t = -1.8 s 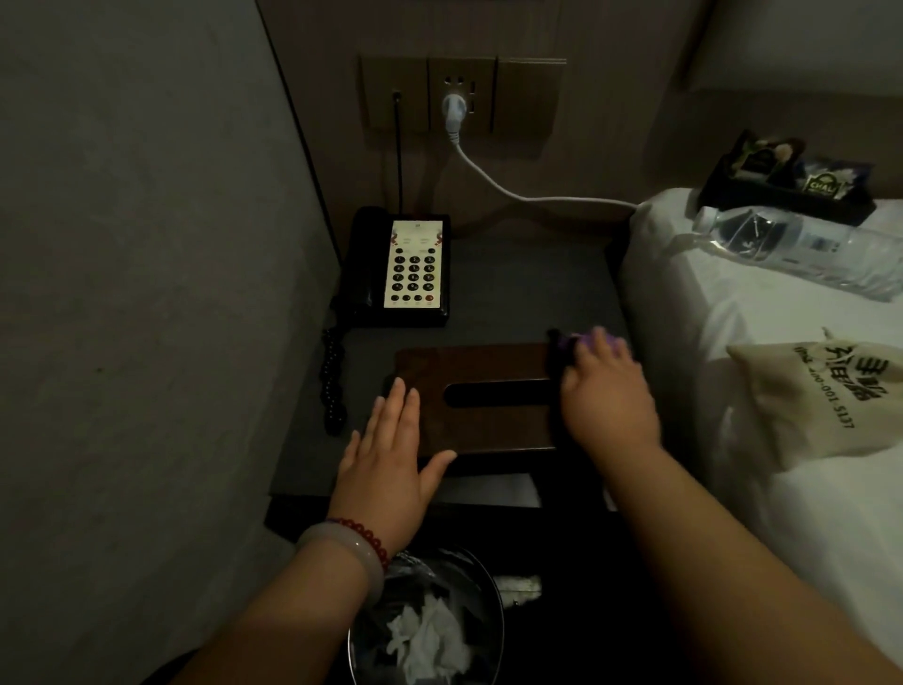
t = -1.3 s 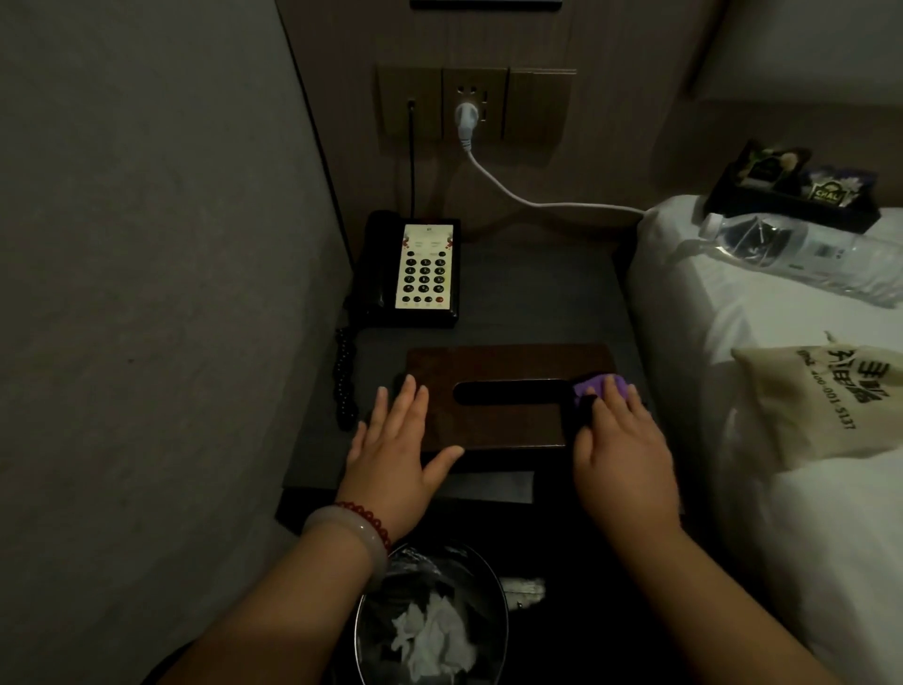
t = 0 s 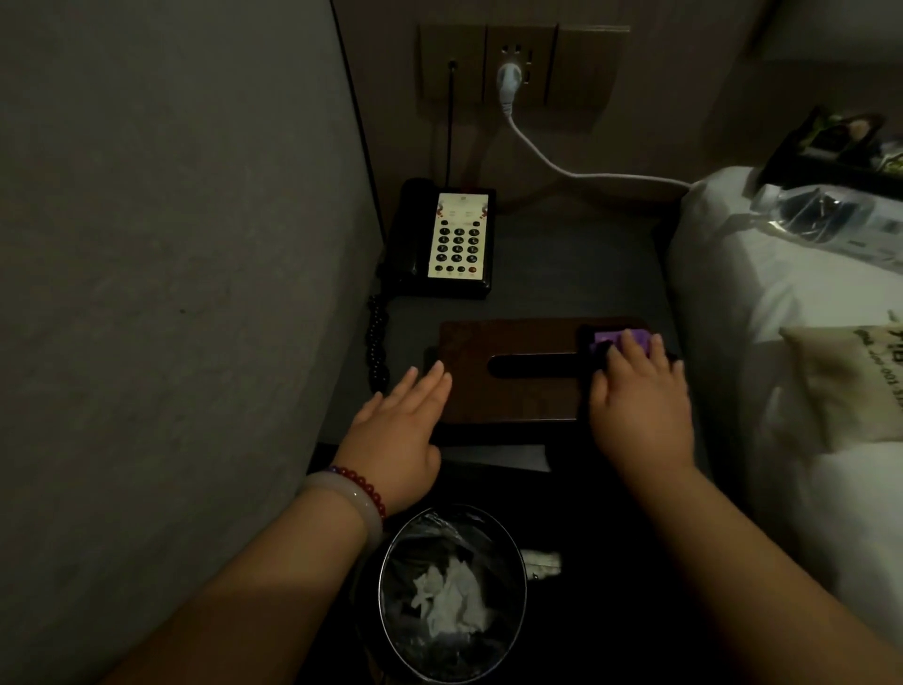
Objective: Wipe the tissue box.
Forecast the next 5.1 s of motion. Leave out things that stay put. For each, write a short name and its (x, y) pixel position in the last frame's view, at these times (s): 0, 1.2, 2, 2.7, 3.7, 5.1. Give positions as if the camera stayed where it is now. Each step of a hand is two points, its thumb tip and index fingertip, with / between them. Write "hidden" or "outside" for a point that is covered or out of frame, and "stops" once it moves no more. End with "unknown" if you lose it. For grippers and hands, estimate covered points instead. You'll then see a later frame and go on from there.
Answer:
brown wooden tissue box: (545, 376) (559, 374) (554, 379) (558, 359) (588, 302) (579, 299)
purple cloth with black trim: (618, 349) (509, 337) (635, 381) (652, 361) (664, 311) (663, 305)
black telephone with cream keypad: (443, 240) (443, 240) (443, 240) (443, 240) (443, 240) (437, 223)
left hand: (430, 434)/(449, 362) (436, 440)/(451, 364) (427, 431)/(452, 359) (508, 406)/(484, 316) (525, 317)/(515, 273) (471, 268)/(483, 256)
right hand: (596, 372)/(602, 355) (500, 362)/(482, 322) (617, 415)/(613, 388) (654, 362)/(646, 366) (616, 321)/(649, 283) (589, 334)/(630, 292)

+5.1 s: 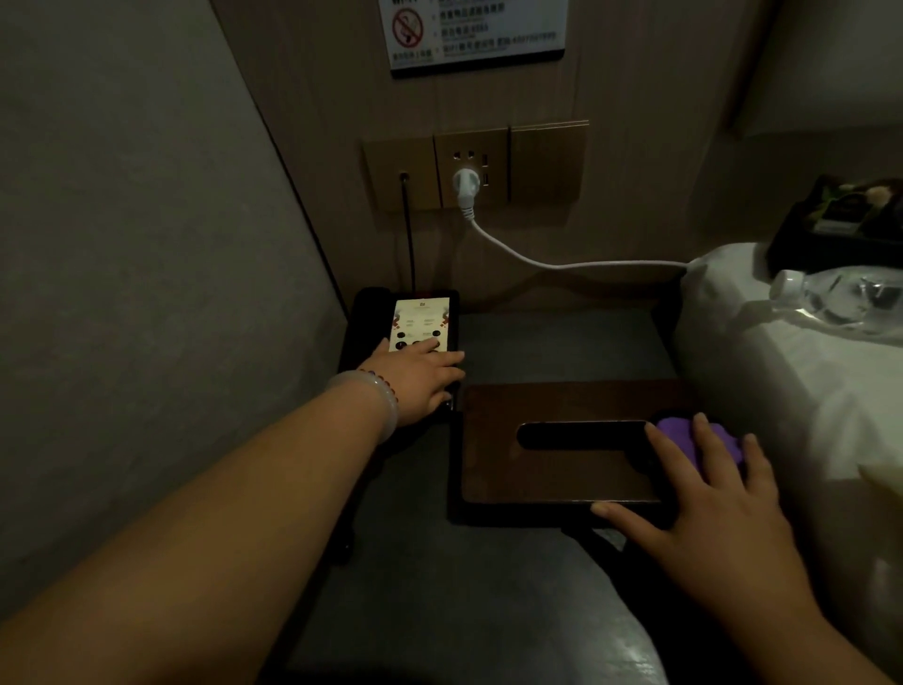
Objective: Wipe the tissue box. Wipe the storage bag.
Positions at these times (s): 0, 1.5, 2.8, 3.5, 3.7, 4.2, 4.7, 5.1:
brown wooden tissue box: (581, 445) (581, 434) (552, 340) (556, 343) (550, 343) (543, 325) stops
purple cloth with black trim: (694, 446) (684, 434) (625, 485) (638, 521) (635, 507) (636, 496) (686, 501) outside
black telephone with cream keypad: (404, 342) (384, 353) stops
left hand: (448, 391)/(462, 371) (551, 503)/(544, 429) (524, 400)/(522, 335) (538, 439)/(537, 362) (541, 420)/(539, 343) (530, 400)/(533, 326) (567, 418)/(568, 341) (857, 576)/(871, 456)
right hand: (602, 503)/(646, 416) (601, 487)/(636, 436) (593, 526)/(594, 494) (616, 595)/(610, 525) (617, 550)/(607, 517) (616, 534)/(610, 499) (675, 557)/(664, 469) outside

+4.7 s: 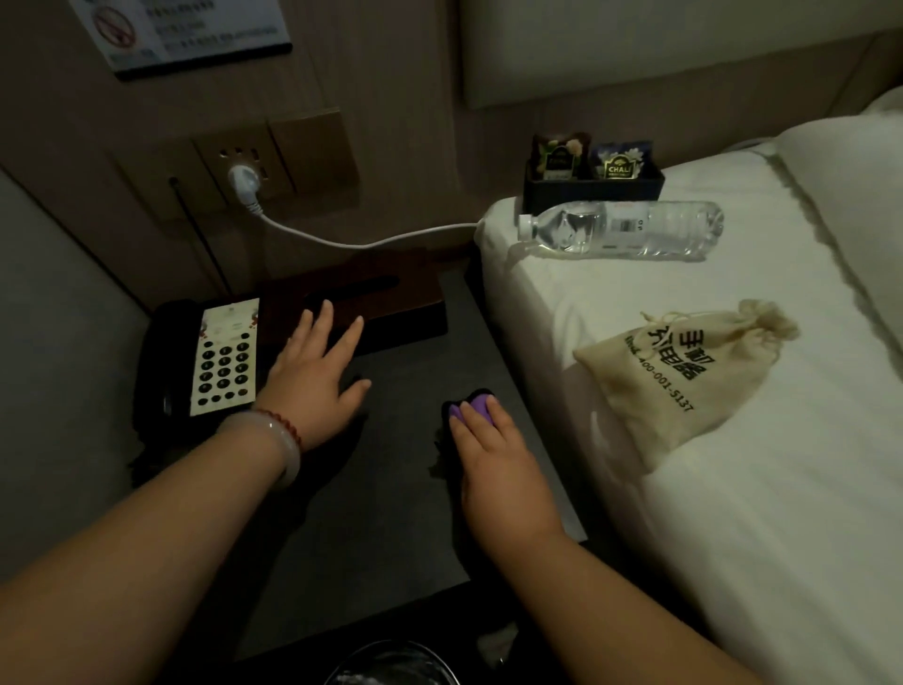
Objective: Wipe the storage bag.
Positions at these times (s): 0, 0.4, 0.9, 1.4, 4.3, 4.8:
purple cloth with black trim: (471, 415) (669, 367) (703, 359) (479, 359) hidden hidden
beige drawstring storage bag: (680, 370) (680, 370) (633, 346) (404, 386) hidden hidden
left hand: (371, 376)/(358, 309) (549, 426)/(546, 341) (630, 386)/(623, 367) (389, 444)/(382, 430) unknown
right hand: (470, 462)/(451, 396) (672, 436)/(651, 361) (700, 420)/(691, 351) (469, 376)/(466, 321) unknown

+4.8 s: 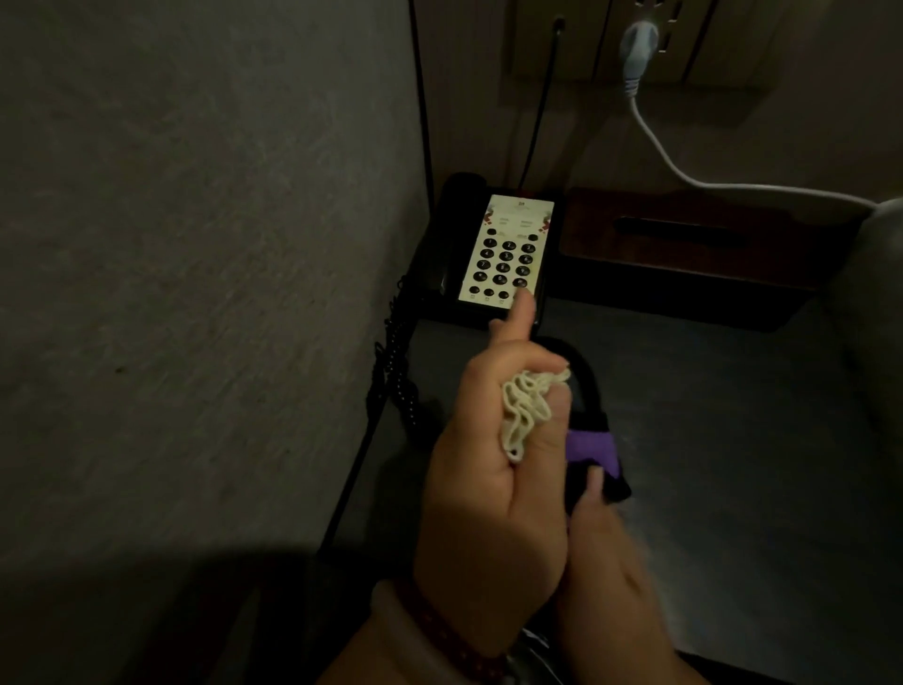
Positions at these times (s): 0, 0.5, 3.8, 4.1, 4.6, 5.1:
purple cloth with black trim: hidden hidden hidden (612, 429) (640, 461) (680, 411)
beige drawstring storage bag: hidden hidden hidden (504, 400) (553, 379) (565, 321)

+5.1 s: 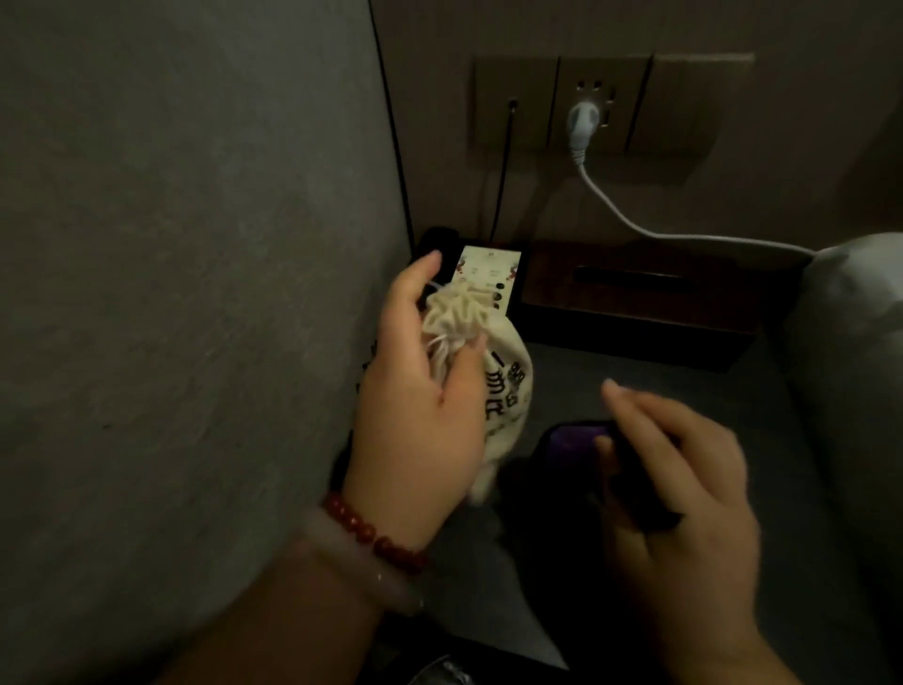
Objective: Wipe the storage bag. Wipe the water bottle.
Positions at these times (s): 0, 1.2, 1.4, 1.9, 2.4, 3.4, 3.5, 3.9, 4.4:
purple cloth with black trim: (590, 460) (646, 473) (646, 473) (628, 491) (806, 384) outside outside outside (772, 399)
beige drawstring storage bag: (488, 381) (572, 211) stops
clear plastic water bottle: hidden outside outside outside outside outside outside outside (712, 429)
left hand: (479, 331)/(451, 252) (565, 153)/(591, 119) (554, 168)/(595, 122) (553, 190)/(572, 94) (703, 229)/(737, 92) outside outside outside (703, 305)/(694, 249)
right hand: (603, 442)/(612, 380) (560, 501)/(567, 430) (559, 502)/(565, 431) (605, 479)/(627, 407) (813, 416)/(798, 386) outside outside outside (738, 406)/(787, 283)

